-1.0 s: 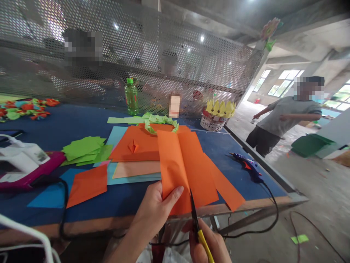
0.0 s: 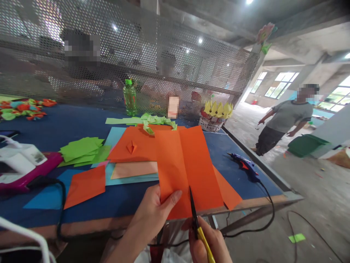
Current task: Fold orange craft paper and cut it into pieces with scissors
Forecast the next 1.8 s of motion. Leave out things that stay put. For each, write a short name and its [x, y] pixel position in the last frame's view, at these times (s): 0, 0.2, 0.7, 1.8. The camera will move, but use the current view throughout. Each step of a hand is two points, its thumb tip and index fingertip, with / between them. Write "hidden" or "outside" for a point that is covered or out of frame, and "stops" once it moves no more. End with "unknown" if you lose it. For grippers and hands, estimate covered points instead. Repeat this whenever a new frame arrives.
creased orange paper sheet: [186, 172] [186, 174] [185, 176] [188, 182]
left hand: [186, 189]/[187, 191] [187, 193]/[189, 191] [189, 197]/[191, 192] [187, 202]/[187, 201]

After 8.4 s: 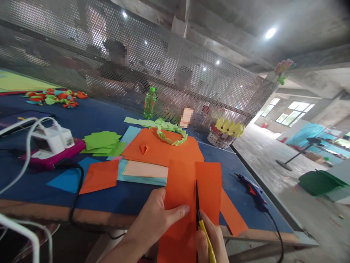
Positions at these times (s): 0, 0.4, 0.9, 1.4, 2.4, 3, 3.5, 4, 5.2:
yellow and red handled scissors: [200, 221] [200, 218] [201, 213] [200, 212] [203, 204] [202, 198] [202, 189] [201, 180] [173, 172]
creased orange paper sheet: [188, 205] [187, 203] [189, 202] [188, 201] [187, 203] [185, 202] [182, 201] [170, 207] [170, 216]
left hand: [197, 206]/[196, 191] [194, 206]/[196, 194] [198, 208]/[198, 199] [197, 207]/[197, 199] [198, 220]/[200, 208] [194, 214]/[197, 200] [194, 210]/[194, 201] [185, 209]/[181, 208] [178, 220]/[177, 203]
right hand: [195, 237]/[196, 212] [196, 230]/[191, 211] [194, 227]/[197, 205] [195, 224]/[198, 204] [200, 209]/[188, 198] [198, 197]/[192, 197] [194, 186]/[195, 202] [193, 177]/[194, 186] [181, 195]/[185, 211]

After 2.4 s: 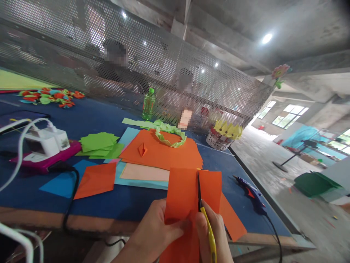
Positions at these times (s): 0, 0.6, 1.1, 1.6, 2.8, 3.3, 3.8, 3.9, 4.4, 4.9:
yellow and red handled scissors: [202, 209] [202, 202] [201, 193] [201, 184] [172, 175] stops
creased orange paper sheet: [186, 208] [184, 206] [181, 205] [169, 212] [169, 222] [182, 221] [182, 223] [181, 221] [169, 217] [164, 221]
orange paper strip: [232, 221] [232, 221] [232, 221] [232, 221] [232, 221] [232, 221] [232, 221] [232, 221] [232, 221] [232, 210]
left hand: [198, 226]/[200, 213] [193, 220]/[197, 205] [194, 215]/[194, 206] [185, 215]/[180, 213] [177, 226]/[176, 207] [188, 238]/[188, 227] [184, 244]/[185, 231] [181, 247]/[184, 231] [169, 233]/[172, 216] [162, 236]/[167, 213]
right hand: [200, 215]/[188, 203] [197, 201]/[191, 201] [193, 190]/[194, 207] [192, 180]/[193, 190] [181, 199]/[184, 216] [198, 187]/[202, 198] [200, 181]/[201, 190] [201, 179]/[201, 188] [214, 179]/[213, 176] [201, 185]/[201, 174]

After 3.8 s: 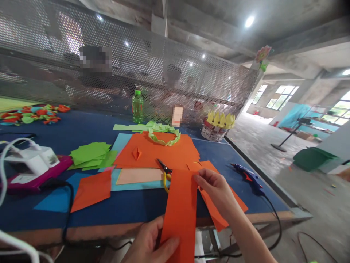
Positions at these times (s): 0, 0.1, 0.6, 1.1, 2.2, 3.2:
creased orange paper sheet: [180, 216] [180, 215] [167, 214] [164, 218] [157, 224] [163, 206]
orange paper strip: [237, 199] [237, 199] [237, 199] [223, 197] [130, 230] [139, 216]
orange paper strip: [214, 206] [214, 206] [214, 206] [210, 200] [132, 229] [140, 215]
left hand: [183, 236]/[186, 223] [180, 238]/[184, 223] [168, 228]/[172, 212] [162, 232]/[167, 210] [149, 219]/[155, 210] [149, 217]/[157, 209]
right hand: [194, 174]/[197, 182] [194, 172]/[197, 180] [210, 170]/[209, 167] [198, 178]/[197, 167] [169, 175]/[181, 177] [174, 167]/[183, 171]

